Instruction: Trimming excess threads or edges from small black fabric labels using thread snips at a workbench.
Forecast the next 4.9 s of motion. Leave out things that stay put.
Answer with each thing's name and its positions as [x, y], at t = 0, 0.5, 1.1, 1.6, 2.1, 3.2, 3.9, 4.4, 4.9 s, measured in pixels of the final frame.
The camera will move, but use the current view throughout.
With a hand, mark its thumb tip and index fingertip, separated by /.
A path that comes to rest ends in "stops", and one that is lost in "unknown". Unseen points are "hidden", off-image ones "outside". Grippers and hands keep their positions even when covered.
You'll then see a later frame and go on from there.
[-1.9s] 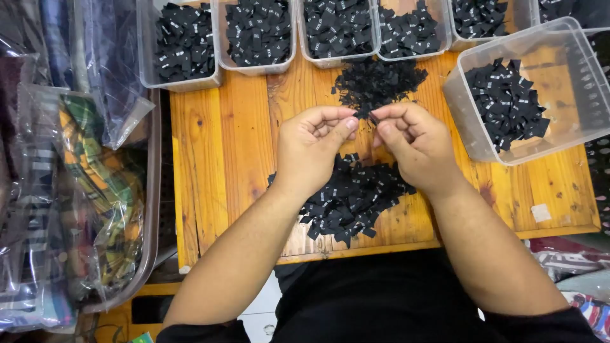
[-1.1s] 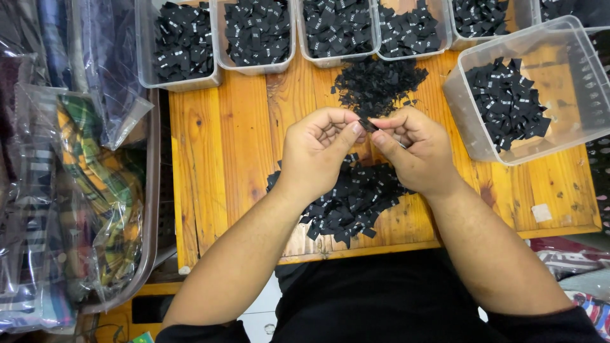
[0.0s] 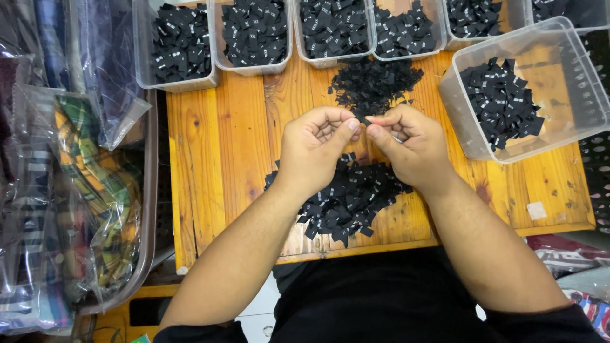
metal thread snips: [376, 127] [380, 114] [384, 111] [378, 116] [384, 125] [517, 94] [370, 137] [384, 117] [368, 122]
small black fabric label: [361, 119] [350, 117] [340, 113] [350, 114] [361, 121] [503, 68] hidden hidden hidden
small black fabric label: hidden hidden hidden hidden hidden [284, 164] [337, 136] [349, 112] [343, 110]
left hand: [352, 122]/[355, 120] [350, 126]/[351, 99] [345, 118]/[343, 97] [346, 119]/[344, 104] [357, 127]/[357, 113] [259, 157]/[275, 167] [323, 128]/[331, 115] [349, 115]/[349, 106] [343, 116]/[339, 98]
right hand: [374, 128]/[373, 124] [385, 115]/[382, 106] [391, 113]/[384, 104] [385, 119]/[378, 109] [370, 129]/[370, 113] [497, 71]/[509, 67] [341, 140]/[342, 136] [353, 123]/[354, 116] [373, 126]/[369, 109]

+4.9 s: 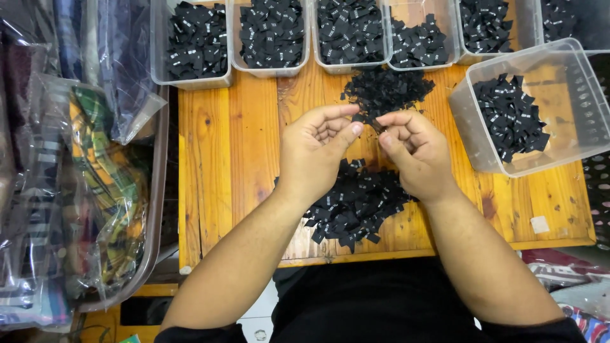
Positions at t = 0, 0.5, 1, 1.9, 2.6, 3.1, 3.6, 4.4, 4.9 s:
metal thread snips: [381, 131] [377, 130] [378, 135] [387, 142] [388, 142] [377, 132] [388, 126] [390, 137] [391, 139]
small black fabric label: [359, 118] [363, 120] [368, 127] [369, 129] [368, 128] [362, 124] [364, 121] [366, 124] [367, 125]
left hand: [360, 124]/[356, 106] [359, 121]/[361, 114] [363, 129]/[364, 122] stops
right hand: [386, 135]/[382, 118] [381, 136]/[380, 120] [379, 140]/[380, 129] [378, 141]/[382, 131] [377, 138]/[378, 129] [375, 134]/[376, 131] [390, 123]/[389, 122] [378, 136]/[379, 124] [376, 137]/[378, 128]

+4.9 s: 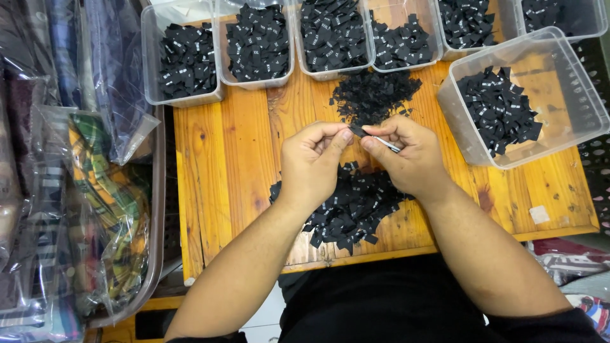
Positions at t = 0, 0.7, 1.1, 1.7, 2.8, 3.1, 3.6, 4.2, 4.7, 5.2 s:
metal thread snips: [379, 140] [377, 133] [379, 139] [379, 125] [397, 127] [388, 109] [382, 121] [393, 135] [509, 113] [533, 122]
small black fabric label: [354, 129] [353, 126] [354, 127] [350, 126] [351, 129] [351, 129] [351, 127] [364, 135] [494, 92] hidden
left hand: [345, 131]/[349, 126] [348, 130]/[351, 124] [347, 130]/[350, 124] [344, 126]/[350, 118] [346, 131]/[351, 121] [347, 133]/[350, 124] [352, 134]/[343, 113] [363, 143]/[357, 123] [279, 166]/[285, 168] [272, 171]/[282, 174]
right hand: [365, 139]/[366, 130] [374, 135]/[373, 126] [367, 138]/[367, 127] [381, 129]/[381, 117] [385, 121]/[392, 83] [391, 117]/[384, 98] [386, 123]/[369, 110] [368, 139]/[368, 128] [489, 87]/[490, 89] [523, 96]/[552, 69]

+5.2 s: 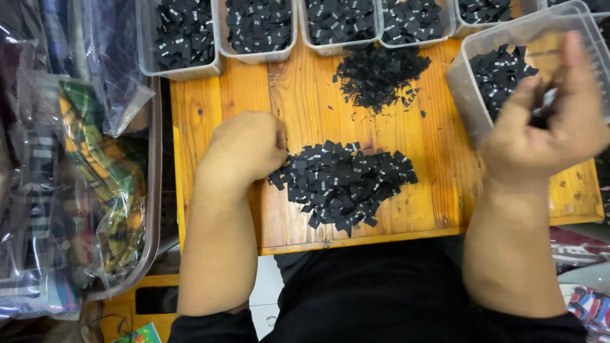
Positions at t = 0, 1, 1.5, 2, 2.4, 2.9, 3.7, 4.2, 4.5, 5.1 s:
metal thread snips: [546, 103] [406, 123] [405, 124] [414, 120] [413, 117] [395, 117] [391, 130] [392, 136] stops
small black fabric label: [287, 155] [379, 126] [375, 116] [374, 131] [377, 126] [366, 118] [367, 121] [373, 129] stops
left hand: [269, 150]/[279, 154] [380, 134]/[380, 117] [371, 118]/[367, 108] [369, 132]/[368, 123] [380, 133]/[381, 117] [364, 121]/[366, 114] [365, 123]/[363, 114] [371, 127]/[370, 119] stops
right hand: [538, 74]/[573, 42] [377, 127]/[378, 134] [383, 116]/[377, 118] [379, 123]/[380, 114] [383, 120]/[385, 115] [410, 114]/[377, 107] [391, 134]/[390, 117] [382, 140]/[385, 124] stops

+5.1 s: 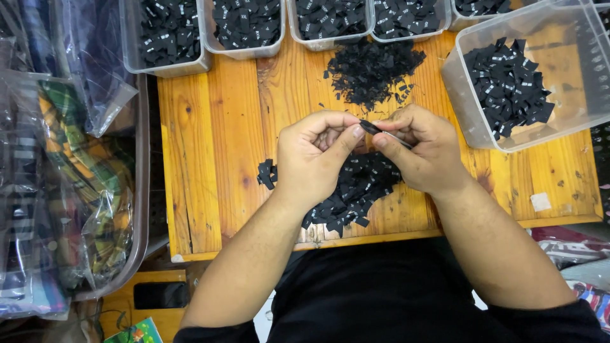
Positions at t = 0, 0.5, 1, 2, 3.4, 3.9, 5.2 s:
metal thread snips: [383, 133] [383, 124] [381, 116] [382, 124] [400, 108] [431, 88] [435, 91]
small black fabric label: [364, 125] [364, 115] [362, 112] [363, 117] [367, 111] [397, 84] [401, 86]
left hand: [363, 125]/[361, 119] [364, 115]/[364, 110] [357, 114]/[358, 106] [361, 120]/[360, 111] [367, 118]/[361, 107] [339, 135]/[362, 117] [354, 152]/[388, 109]
right hand: [375, 133]/[378, 126] [374, 122]/[377, 118] [384, 119]/[385, 111] [376, 124]/[377, 115] [370, 111]/[371, 103] [404, 84]/[402, 88] [408, 84]/[407, 87]

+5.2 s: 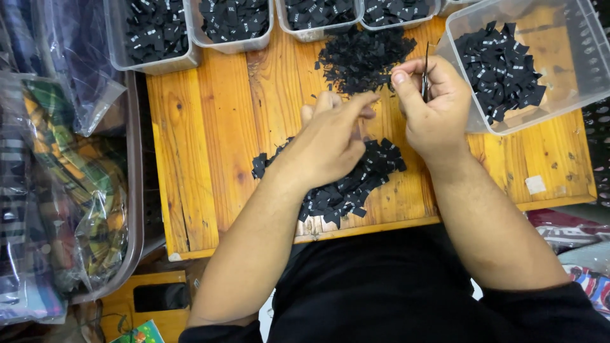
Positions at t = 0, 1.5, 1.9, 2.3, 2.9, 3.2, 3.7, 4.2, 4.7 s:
metal thread snips: [425, 77] [397, 91] [392, 99] [399, 95] [404, 88] [399, 90] [383, 94] [374, 103] [374, 104]
small black fabric label: [392, 73] [360, 83] [355, 89] [363, 100] [369, 93] [364, 100] [354, 95] stops
left hand: [347, 142]/[380, 97] [361, 96]/[355, 74] [356, 94]/[352, 83] [361, 112]/[357, 81] [338, 94]/[344, 67] [367, 110]/[364, 88] [351, 98]/[352, 88] [348, 96]/[350, 89] [347, 95]/[349, 88]
right hand: [399, 71]/[398, 74] [373, 91]/[372, 85] [370, 102]/[372, 84] [372, 98]/[370, 84] [377, 90]/[375, 84] [371, 94]/[369, 88] [383, 101]/[372, 88] [375, 103]/[371, 89] [374, 104]/[370, 94]

